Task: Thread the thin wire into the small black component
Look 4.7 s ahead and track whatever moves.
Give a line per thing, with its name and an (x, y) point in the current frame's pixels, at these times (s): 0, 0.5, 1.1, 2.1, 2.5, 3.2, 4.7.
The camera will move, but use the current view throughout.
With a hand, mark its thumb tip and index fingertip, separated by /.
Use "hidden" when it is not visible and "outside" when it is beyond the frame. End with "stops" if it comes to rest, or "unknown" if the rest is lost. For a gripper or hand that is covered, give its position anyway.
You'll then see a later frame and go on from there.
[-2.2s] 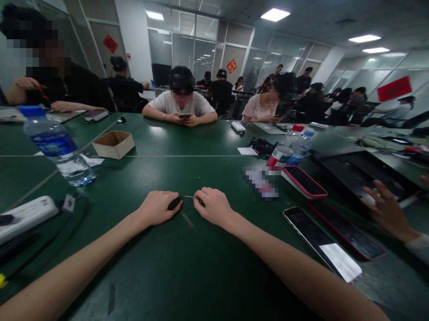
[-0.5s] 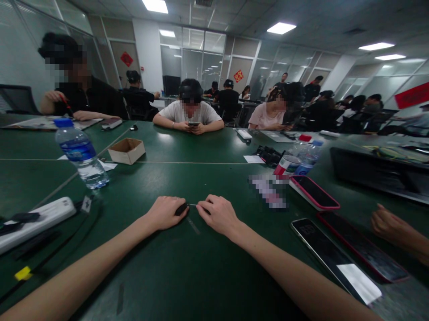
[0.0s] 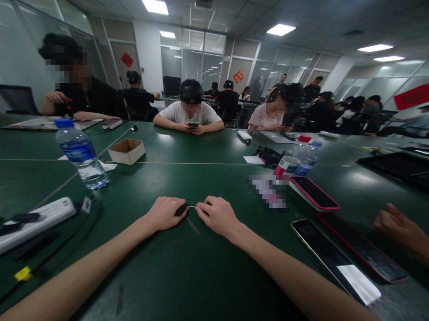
thin metal pin with black handle: (197, 207) (198, 209) (198, 210) (193, 222) (197, 213) (198, 211) (201, 216)
right hand: (197, 208)/(198, 207) (197, 210)/(199, 209) (198, 212)/(199, 211) (193, 223)/(195, 224) (196, 214)/(199, 216) (198, 212)/(200, 214) (202, 217)/(202, 219)

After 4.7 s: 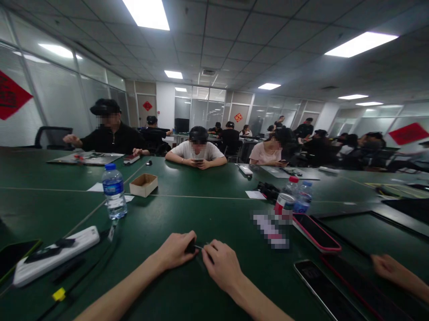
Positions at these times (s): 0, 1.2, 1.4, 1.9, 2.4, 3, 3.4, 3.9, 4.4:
small black component: (191, 246) (192, 247) (194, 247) (190, 261) (186, 273) (178, 296) (177, 296) (178, 296) (179, 299)
thin metal pin with black handle: (204, 250) (201, 249) (202, 248) (200, 261) (206, 277) (200, 295) (213, 288) (206, 295) (207, 304)
left hand: (196, 250)/(193, 245) (196, 253)/(196, 244) (197, 254)/(197, 245) (194, 264)/(195, 258) (188, 280)/(188, 274) (186, 310)/(186, 292) (185, 306)/(188, 289) (186, 306)/(188, 292) (186, 310)/(189, 296)
right hand: (205, 251)/(205, 253) (204, 251)/(202, 254) (204, 251)/(201, 254) (199, 263)/(198, 260) (201, 283)/(203, 271) (199, 306)/(198, 285) (211, 294)/(214, 281) (203, 305)/(212, 287) (202, 314)/(210, 295)

